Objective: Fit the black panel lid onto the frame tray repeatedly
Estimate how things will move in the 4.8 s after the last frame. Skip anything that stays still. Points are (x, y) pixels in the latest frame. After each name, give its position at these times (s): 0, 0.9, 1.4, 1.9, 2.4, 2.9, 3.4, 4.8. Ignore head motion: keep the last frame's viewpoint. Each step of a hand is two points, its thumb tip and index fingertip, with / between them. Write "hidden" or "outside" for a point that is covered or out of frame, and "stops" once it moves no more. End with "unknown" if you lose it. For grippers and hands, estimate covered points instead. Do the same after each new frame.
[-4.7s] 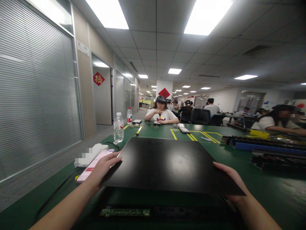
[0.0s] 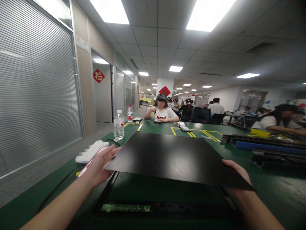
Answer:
black panel lid: (168, 156) (159, 161) (160, 164) (161, 165) (161, 166) (162, 167) (162, 168) (163, 173)
left hand: (116, 145)/(127, 148) (120, 152)/(125, 145) (123, 156)/(126, 150) (124, 159)/(124, 152) (126, 161)/(125, 154) (127, 162)/(126, 156) (127, 163)/(126, 157) (125, 167)/(123, 167)
right hand: (221, 162)/(214, 158) (212, 166)/(208, 160) (212, 165)/(209, 162) (213, 166)/(210, 164) (213, 166)/(210, 166) (212, 168)/(209, 169) (212, 170)/(208, 172) (212, 170)/(209, 169)

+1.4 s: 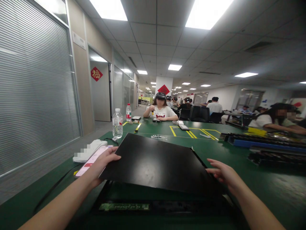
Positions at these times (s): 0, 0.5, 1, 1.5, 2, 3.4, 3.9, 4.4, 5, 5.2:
black panel lid: (159, 162) (159, 164) (159, 165) (160, 166) (160, 167) (161, 171) stops
left hand: (121, 155)/(124, 149) (122, 158)/(122, 151) (124, 160)/(123, 153) (124, 161)/(124, 155) (124, 162)/(124, 156) (123, 166)/(121, 167) (124, 169)/(126, 163) (122, 191)/(132, 167) (112, 200)/(134, 171) (114, 198)/(135, 173)
right hand: (210, 163)/(207, 160) (210, 164)/(208, 162) (210, 164)/(207, 164) (209, 165)/(207, 167) (209, 168)/(206, 170) stops

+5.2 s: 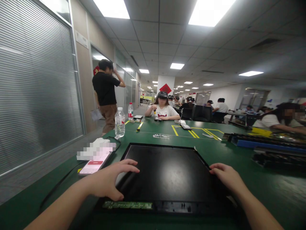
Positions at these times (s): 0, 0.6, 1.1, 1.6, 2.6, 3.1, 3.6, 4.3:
black frame tray with green circuit strip: (165, 207) (165, 207) (165, 207) (165, 207) (165, 207) (166, 201) (165, 199) (166, 204)
left hand: (117, 196)/(138, 172) (124, 169)/(129, 161) (115, 169)/(126, 163) (117, 168)/(126, 162) (119, 167)/(123, 167) (123, 160)/(125, 153) (125, 157)/(125, 151) (128, 158)/(130, 152)

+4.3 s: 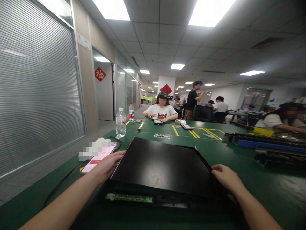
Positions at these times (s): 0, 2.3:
black panel lid: (164, 165) (221, 149)
left hand: (128, 157)/(131, 151) (129, 166)/(131, 159)
right hand: (214, 171)/(212, 170) (236, 158)/(241, 162)

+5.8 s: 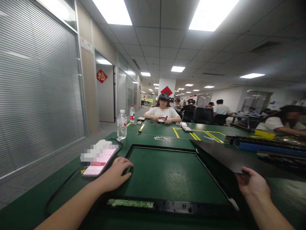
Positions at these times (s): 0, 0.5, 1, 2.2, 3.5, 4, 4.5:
black panel lid: (240, 159) (200, 150) (168, 158) (163, 163) (165, 168) stops
left hand: (131, 173)/(134, 168) (128, 151)/(126, 146) (122, 152)/(125, 147) (125, 156)/(130, 146) (132, 161)/(130, 155) (131, 160)/(131, 154) (130, 162)/(132, 157)
right hand: (240, 169)/(247, 169) (238, 164)/(239, 162) unknown

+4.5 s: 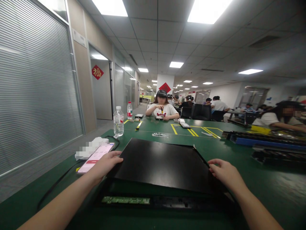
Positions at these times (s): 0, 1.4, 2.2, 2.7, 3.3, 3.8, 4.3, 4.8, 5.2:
left hand: (125, 158)/(127, 153) (125, 158)/(128, 155) (126, 157)/(128, 154) (125, 157)/(129, 151) (125, 156)/(126, 152) (125, 161)/(126, 161) (124, 164)/(123, 163) (125, 159)/(125, 156) (125, 157)/(127, 150)

